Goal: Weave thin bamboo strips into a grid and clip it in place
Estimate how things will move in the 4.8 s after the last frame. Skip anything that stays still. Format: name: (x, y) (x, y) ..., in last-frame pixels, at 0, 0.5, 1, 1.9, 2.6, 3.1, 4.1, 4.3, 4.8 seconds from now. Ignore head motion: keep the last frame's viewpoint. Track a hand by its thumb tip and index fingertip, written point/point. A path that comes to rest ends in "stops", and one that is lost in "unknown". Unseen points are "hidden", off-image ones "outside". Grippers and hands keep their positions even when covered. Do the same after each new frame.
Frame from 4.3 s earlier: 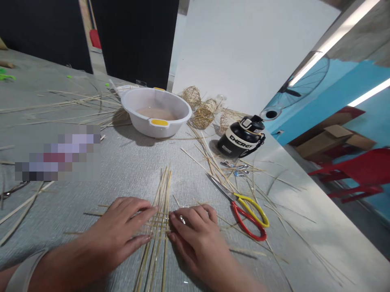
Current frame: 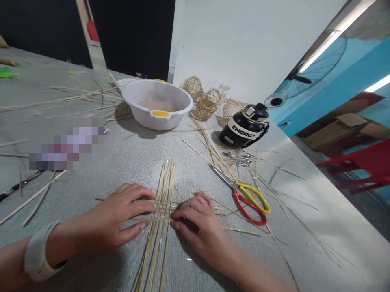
woven bamboo strip grid: (162, 211) (161, 216) (168, 212) (185, 158) (186, 159) (190, 163) (184, 167) (183, 171) (179, 174)
left hand: (143, 220)/(156, 213) (143, 233)/(154, 238) (153, 217)/(167, 216) (203, 113)/(181, 134) (184, 147)/(187, 143) (186, 148)/(184, 145) (192, 129)/(187, 144) (193, 129)/(192, 145) (184, 139)/(190, 148)
right hand: (176, 220)/(174, 220) (175, 236)/(162, 234) (174, 214)/(167, 214) (200, 127)/(204, 140) (196, 134)/(199, 145) (198, 137)/(198, 147) (203, 134)/(199, 136) (202, 134)/(192, 133) (195, 130)/(202, 121)

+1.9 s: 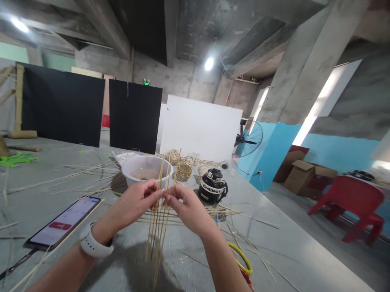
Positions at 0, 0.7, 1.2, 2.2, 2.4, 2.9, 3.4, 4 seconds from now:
woven bamboo strip grid: (160, 214) (161, 215) (164, 218) (159, 220) (158, 222) (157, 226) (160, 229) (162, 230)
left hand: (166, 189)/(157, 200) (159, 207)/(161, 204) (161, 208)/(160, 206) (161, 197)/(160, 205) (162, 197)/(163, 206) (159, 202)/(163, 208) (162, 204)/(167, 189) (168, 192)/(162, 198)
right hand: (168, 194)/(170, 202) (167, 198)/(168, 205) (168, 200)/(168, 207) (168, 199)/(166, 200) (167, 199)/(162, 199) (164, 197)/(168, 191) (168, 197)/(167, 187) (169, 195)/(169, 185)

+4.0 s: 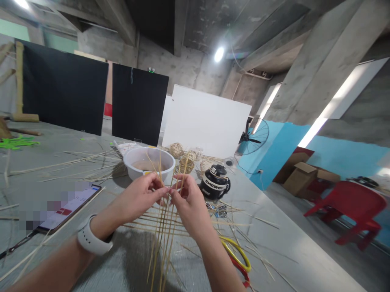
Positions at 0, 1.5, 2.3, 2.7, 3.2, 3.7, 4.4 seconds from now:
woven bamboo strip grid: (165, 225) (160, 223) (159, 226) (160, 227) (162, 229) (161, 230) (156, 228)
left hand: (172, 187)/(165, 191) (171, 188)/(171, 190) (173, 190)/(174, 191) (174, 190)/(174, 184) (175, 188)/(175, 185) (175, 190)/(171, 190) (170, 187)/(171, 186)
right hand: (173, 190)/(174, 179) (174, 197)/(166, 203) (173, 184)/(174, 187) (177, 180)/(179, 190) (178, 181)/(182, 190) (176, 185)/(179, 195) (171, 182)/(178, 191)

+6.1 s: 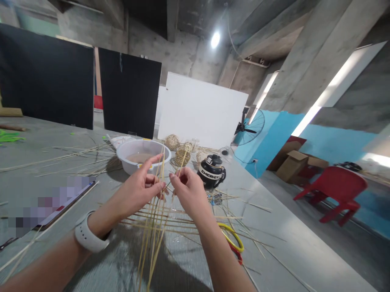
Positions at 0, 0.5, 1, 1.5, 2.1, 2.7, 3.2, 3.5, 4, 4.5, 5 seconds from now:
woven bamboo strip grid: (155, 219) (157, 220) (155, 215) (156, 200) (153, 199) (149, 205) (147, 205) (148, 206) (143, 211) (145, 207) (152, 194)
left hand: (167, 182)/(163, 156) (172, 191)/(166, 162) (169, 183)/(168, 184) (164, 174)/(163, 175) (162, 172)/(161, 175) (160, 176)/(160, 178) (159, 179)/(160, 179) (163, 173)/(161, 179) (161, 177)/(160, 186) (160, 173)/(157, 181) (156, 164)/(152, 173)
right hand: (172, 174)/(177, 182) (173, 174)/(177, 181) (171, 172)/(176, 181) (169, 181)/(162, 185) (166, 179)/(163, 183) (166, 182)/(160, 184) (162, 183)/(158, 172) (163, 184)/(153, 174) (159, 187)/(150, 177) (163, 179)/(157, 184) (170, 176)/(164, 181)

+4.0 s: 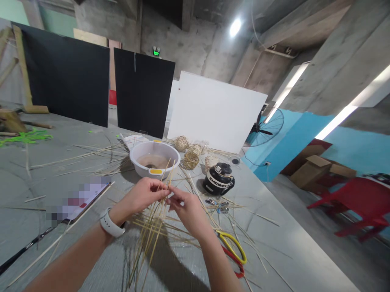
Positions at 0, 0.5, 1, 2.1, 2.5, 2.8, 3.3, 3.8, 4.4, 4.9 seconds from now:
woven bamboo strip grid: (154, 222) (155, 219) (162, 210) (158, 220) (157, 216) (158, 214) (164, 214) (167, 209) (166, 214) (166, 217)
left hand: (171, 191)/(169, 199) (170, 188)/(167, 194) (167, 181)/(163, 187) (170, 187)/(169, 193) (169, 187)/(169, 191) (170, 186)/(168, 191) (170, 188)/(170, 186) (167, 187)/(167, 187) (170, 193)/(169, 182) (170, 193)/(166, 193)
right hand: (168, 200)/(161, 189) (172, 193)/(167, 197) (179, 192)/(173, 196) (168, 199)/(178, 177) (164, 200)/(165, 198) (164, 200)/(166, 205) (167, 195)/(169, 203) (171, 192)/(175, 200) (170, 201)/(170, 207) (170, 202)/(172, 210)

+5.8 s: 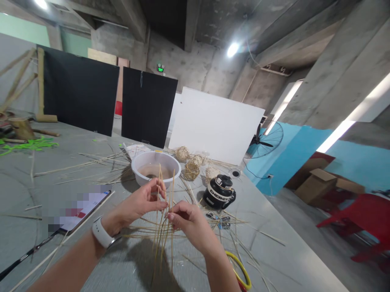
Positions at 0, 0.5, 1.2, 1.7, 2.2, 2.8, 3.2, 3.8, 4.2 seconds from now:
woven bamboo strip grid: (164, 229) (164, 229) (165, 231) (163, 237) (164, 236) (161, 234) (160, 236) (162, 233) (163, 232)
left hand: (170, 204)/(164, 194) (169, 206)/(165, 198) (169, 203)/(168, 198) (170, 204)/(170, 203) (172, 199)/(168, 204) (172, 196)/(171, 194) (170, 196)/(170, 198) (171, 196)/(174, 197) (172, 196)/(175, 198)
right hand: (168, 214)/(171, 222) (167, 215)/(170, 222) (169, 212)/(171, 221) (169, 215)/(170, 227) (170, 209)/(171, 223) (171, 204)/(172, 215) (169, 208)/(167, 215) (182, 196)/(180, 190) (179, 189)/(177, 195)

